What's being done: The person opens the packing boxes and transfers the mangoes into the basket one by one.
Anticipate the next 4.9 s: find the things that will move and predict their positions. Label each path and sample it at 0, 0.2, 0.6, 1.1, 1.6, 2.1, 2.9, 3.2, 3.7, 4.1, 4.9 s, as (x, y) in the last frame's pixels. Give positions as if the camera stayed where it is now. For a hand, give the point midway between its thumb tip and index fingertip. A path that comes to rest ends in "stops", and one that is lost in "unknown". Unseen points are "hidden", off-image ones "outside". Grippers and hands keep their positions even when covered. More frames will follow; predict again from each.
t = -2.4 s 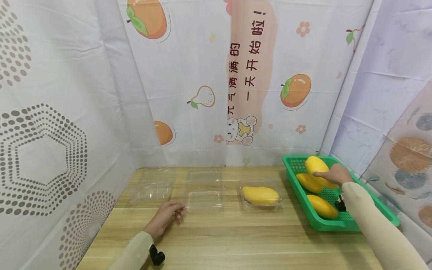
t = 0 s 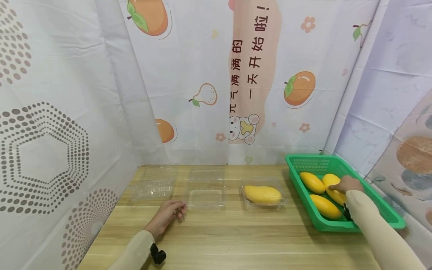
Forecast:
left hand: (183, 208) (183, 208) (183, 207) (185, 207) (198, 210) (215, 212) (236, 211) (238, 210) (242, 208) stops

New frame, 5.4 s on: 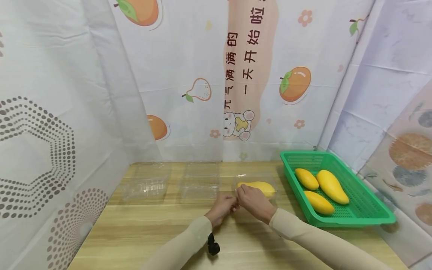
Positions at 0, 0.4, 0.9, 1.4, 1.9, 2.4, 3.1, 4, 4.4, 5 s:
clear plastic clamshell box: (257, 191) (257, 191) (255, 191) (255, 191) (255, 189) (255, 185) (256, 183) (255, 182) (253, 182) (254, 186)
right hand: (240, 200) (240, 201) (247, 198) (256, 197) (260, 178) (269, 164) (273, 153) (270, 168) (271, 175) (270, 177)

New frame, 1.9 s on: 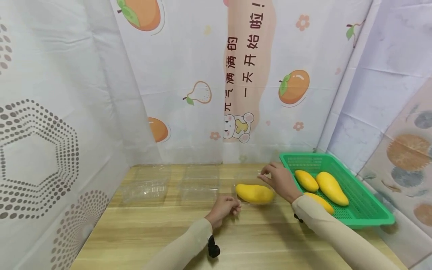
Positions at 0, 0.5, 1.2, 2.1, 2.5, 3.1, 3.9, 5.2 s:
right hand: (259, 178) (268, 165) (272, 155) (270, 169) (271, 177) (270, 179) (256, 180) (257, 198)

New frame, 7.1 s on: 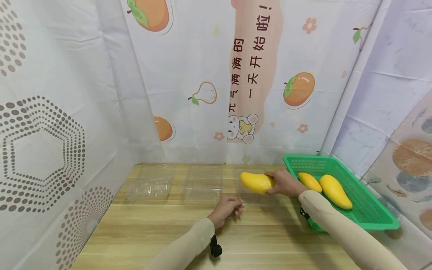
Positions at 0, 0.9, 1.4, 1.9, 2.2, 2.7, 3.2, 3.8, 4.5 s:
large yellow mango: (259, 183) (269, 170) (279, 168) (293, 168) (301, 168) (312, 172) (322, 180) (333, 192) (341, 200)
right hand: (263, 185) (272, 174) (283, 171) (295, 171) (303, 171) (315, 175) (327, 186) (341, 196) (349, 203)

